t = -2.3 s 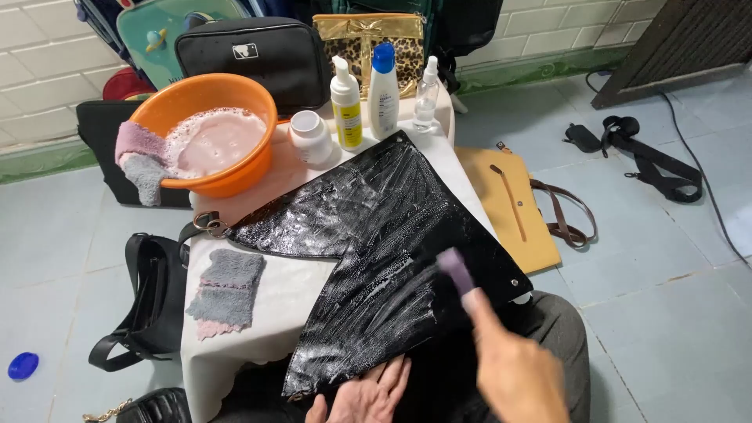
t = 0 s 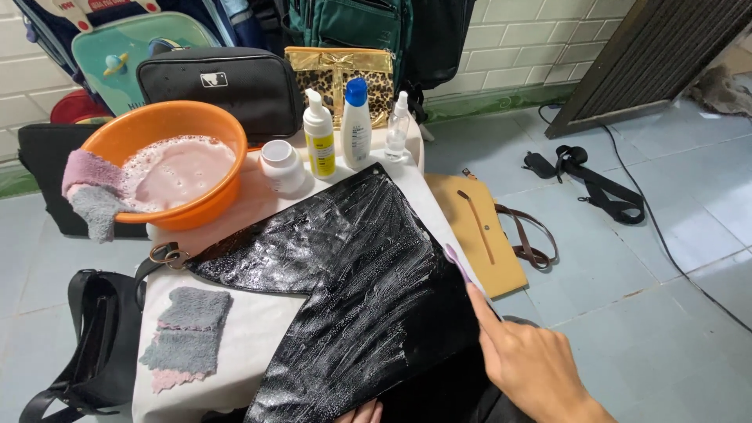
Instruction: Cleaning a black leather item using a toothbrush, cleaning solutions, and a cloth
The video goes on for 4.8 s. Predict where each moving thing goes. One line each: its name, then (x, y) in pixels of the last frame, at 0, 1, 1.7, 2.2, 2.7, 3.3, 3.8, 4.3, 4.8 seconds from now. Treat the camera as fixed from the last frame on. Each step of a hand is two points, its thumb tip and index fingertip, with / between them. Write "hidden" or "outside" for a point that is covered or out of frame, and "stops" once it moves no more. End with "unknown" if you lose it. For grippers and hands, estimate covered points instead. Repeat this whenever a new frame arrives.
purple toothbrush: (462, 271) (462, 273) (397, 362) (423, 349) (478, 319) (470, 307) (436, 334) (439, 329) (452, 271)
right hand: (490, 333)/(480, 279) (484, 323)/(477, 275) (453, 401)/(427, 360) (473, 390)/(467, 345) (483, 394)/(468, 343) (493, 367)/(484, 329) (475, 405)/(449, 348) (478, 394)/(466, 337) (468, 333)/(466, 280)

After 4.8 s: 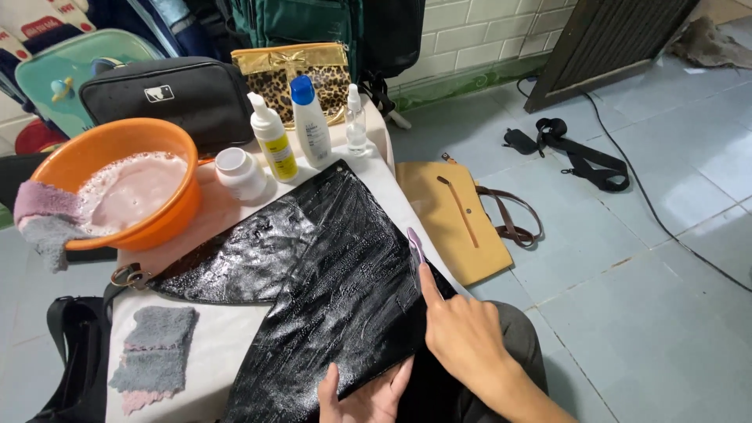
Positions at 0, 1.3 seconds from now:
purple toothbrush: (419, 255) (448, 267)
right hand: (439, 315)/(435, 263) (472, 339)/(461, 287)

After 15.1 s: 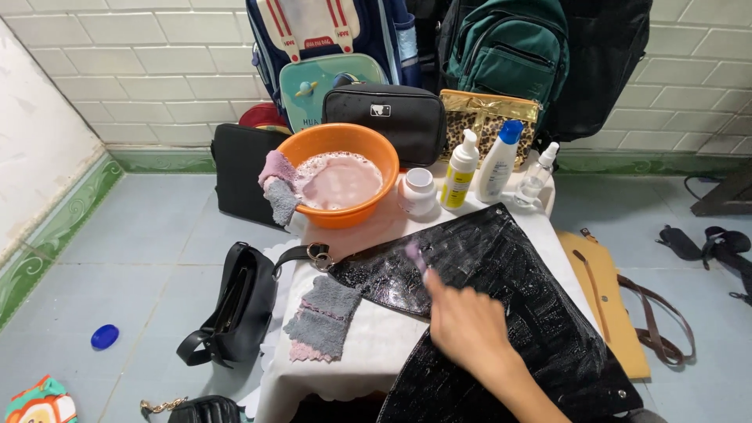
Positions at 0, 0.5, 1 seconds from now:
purple toothbrush: (421, 264) (486, 286) outside
right hand: (435, 309)/(422, 281) (510, 335)/(489, 314) outside

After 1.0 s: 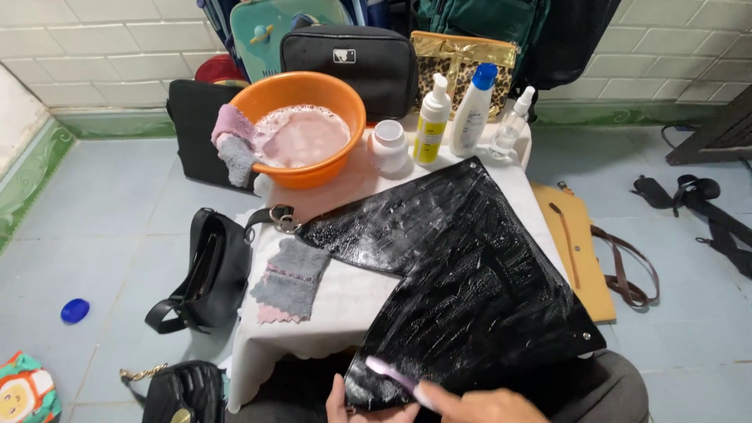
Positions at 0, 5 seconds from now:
purple toothbrush: (399, 378) (522, 401)
left hand: (341, 379)/(367, 356) (506, 379)/(539, 350)
right hand: (455, 401)/(436, 377) (546, 418)/outside

